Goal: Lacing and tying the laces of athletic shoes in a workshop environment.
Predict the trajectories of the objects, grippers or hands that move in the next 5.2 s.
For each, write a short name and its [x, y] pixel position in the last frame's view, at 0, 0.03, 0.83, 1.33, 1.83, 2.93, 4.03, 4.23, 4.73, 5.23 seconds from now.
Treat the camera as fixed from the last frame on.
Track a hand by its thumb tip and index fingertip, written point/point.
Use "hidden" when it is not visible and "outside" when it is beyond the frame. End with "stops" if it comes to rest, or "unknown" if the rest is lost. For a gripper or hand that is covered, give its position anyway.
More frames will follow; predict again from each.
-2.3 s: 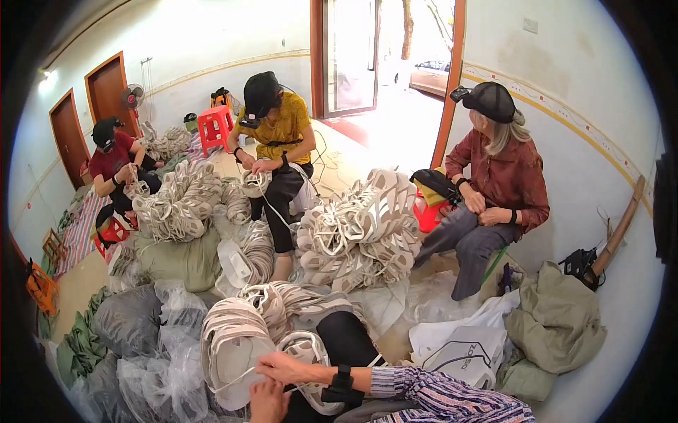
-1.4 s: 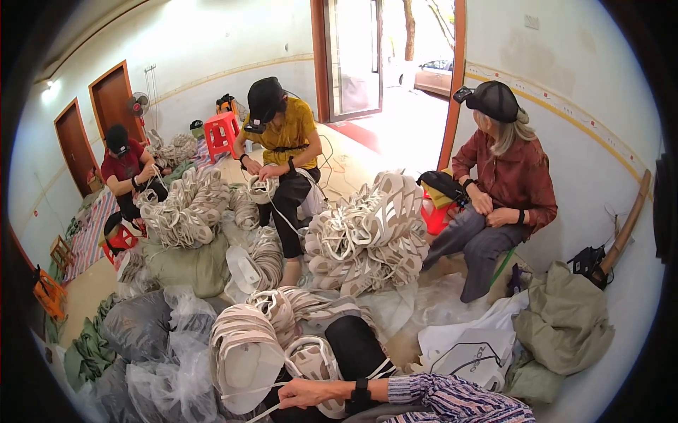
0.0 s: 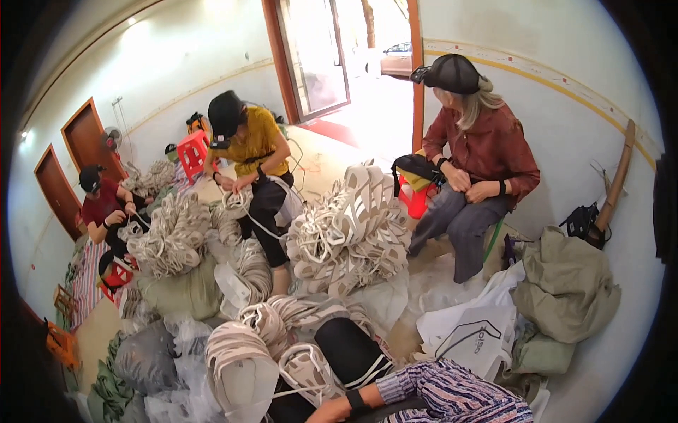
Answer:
flat white shoelace: [299, 391] [301, 392] [309, 398] [315, 395] [309, 396] [305, 392] [309, 390] [315, 388] [296, 403] [286, 408]
left hand: [189, 356]/[190, 349] [189, 354]/[191, 346] [305, 411]/[305, 411] [312, 399]/[312, 405] [313, 399]/[312, 398] [317, 394]/[315, 400] [320, 394]/[321, 398] [316, 396]/[321, 401] outside outside
right hand: outside outside [317, 391]/[317, 391] [321, 398]/[316, 391] [322, 398]/[309, 394] [319, 392]/[319, 390] [326, 392]/[321, 384] [332, 374]/[329, 368] [308, 378]/[304, 378] [325, 343]/[323, 349]

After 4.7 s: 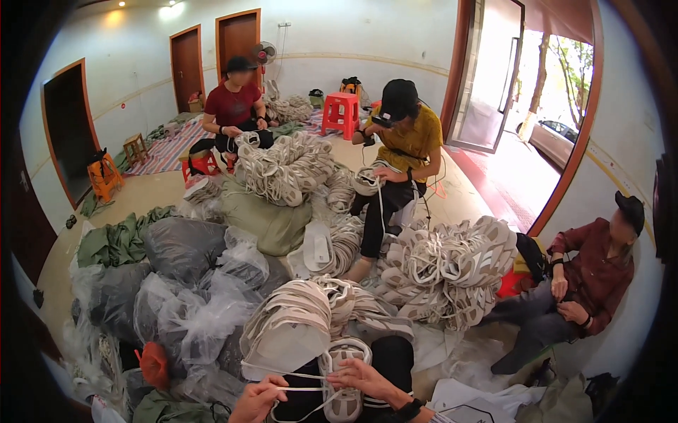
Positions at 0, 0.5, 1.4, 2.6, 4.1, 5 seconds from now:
flat white shoelace: [316, 387] [309, 389] [357, 385] [339, 388] [342, 388] [334, 389]
left hand: [279, 391]/[286, 394] [222, 377]/[226, 378] [321, 383]/[322, 372] [322, 391]/[318, 392] [332, 386]/[323, 385] [290, 399]/[287, 391]
right hand: [343, 373]/[338, 370] [383, 355]/[376, 358] [491, 348]/[492, 344] [357, 385]/[366, 387] [356, 392]/[362, 392] [365, 386]/[368, 384]

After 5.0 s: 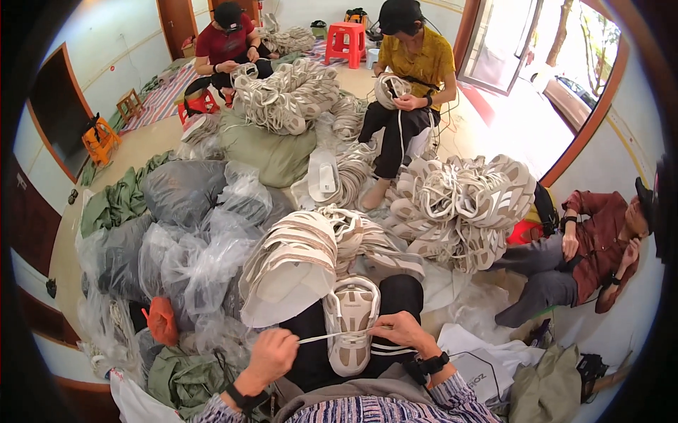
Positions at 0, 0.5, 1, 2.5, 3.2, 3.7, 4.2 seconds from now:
flat white shoelace: [339, 335] [346, 331] [345, 332] [351, 338] [366, 357] [366, 342] [361, 343]
left hand: [293, 348]/[290, 339] [333, 337]/[331, 311] [322, 330]/[336, 303] [374, 346]/[376, 332] [300, 363]/[298, 370] [219, 348]/[234, 349] [294, 375]/[296, 373]
right hand: [371, 332]/[374, 328] [365, 331]/[375, 328] [362, 339]/[368, 322] [371, 343]/[377, 343] [424, 355]/[421, 354] [444, 328]/[442, 326] [464, 306]/[460, 306]

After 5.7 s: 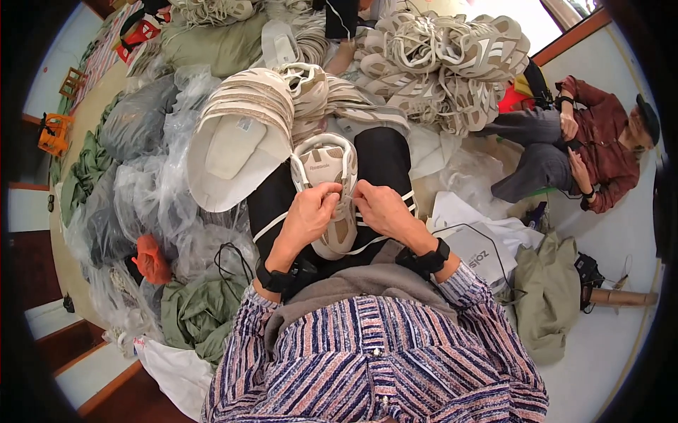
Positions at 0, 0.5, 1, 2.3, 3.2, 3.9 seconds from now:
flat white shoelace: [340, 208] [340, 207] [342, 209] [321, 201] [321, 200] [305, 196]
left hand: [336, 194]/[340, 187] [336, 196]/[343, 192] [340, 200]/[345, 196] [272, 176]/[277, 184] [226, 186]/[230, 190] [80, 191]/[81, 179]
right hand: [357, 198]/[361, 196] [353, 196]/[355, 192] [354, 194]/[356, 199] [342, 216]/[351, 216] [366, 243]/[375, 237] [374, 185]/[375, 189]

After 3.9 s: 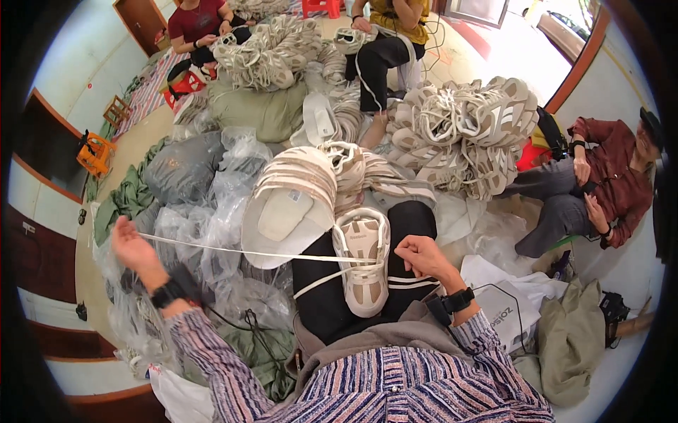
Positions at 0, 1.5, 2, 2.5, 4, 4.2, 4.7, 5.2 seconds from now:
flat white shoelace: [339, 260] [363, 264] [354, 261] [358, 267] [311, 292] [311, 295] [310, 304] [337, 294]
left hand: [126, 221]/[129, 210] [339, 275]/[339, 265] [319, 253]/[310, 257] [338, 274]/[335, 266] [186, 347]/[184, 348] [171, 361]/[170, 363] [163, 336]/[165, 336] [226, 280]/[230, 282]
right hand: [401, 251]/[402, 254] [396, 243]/[395, 248] [395, 242]/[395, 247] [395, 243]/[396, 248] [331, 283]/[338, 280] [330, 283]/[335, 281] [328, 302]/[336, 301] [340, 268]/[340, 268]

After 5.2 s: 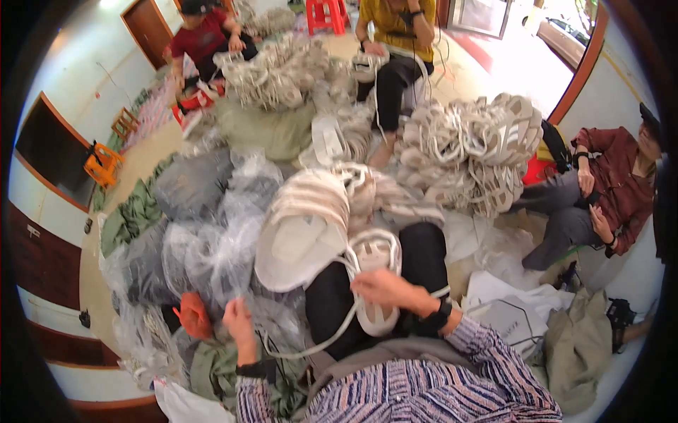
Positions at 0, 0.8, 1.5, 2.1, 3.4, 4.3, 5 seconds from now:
flat white shoelace: [350, 312] [361, 294] [361, 287] [364, 286] [374, 283] [400, 275] [391, 279]
left hand: [240, 297]/[243, 299] [352, 286]/[350, 285] [356, 288]/[351, 291] [361, 288]/[355, 291] [355, 291]/[352, 291] [360, 292]/[362, 280] [361, 280]/[361, 267]
right hand: [353, 288]/[353, 288] [375, 289]/[368, 284] [370, 285]/[362, 284] [368, 284]/[367, 286] [398, 244]/[392, 245] [610, 213]/[607, 213] [534, 204]/[531, 199]

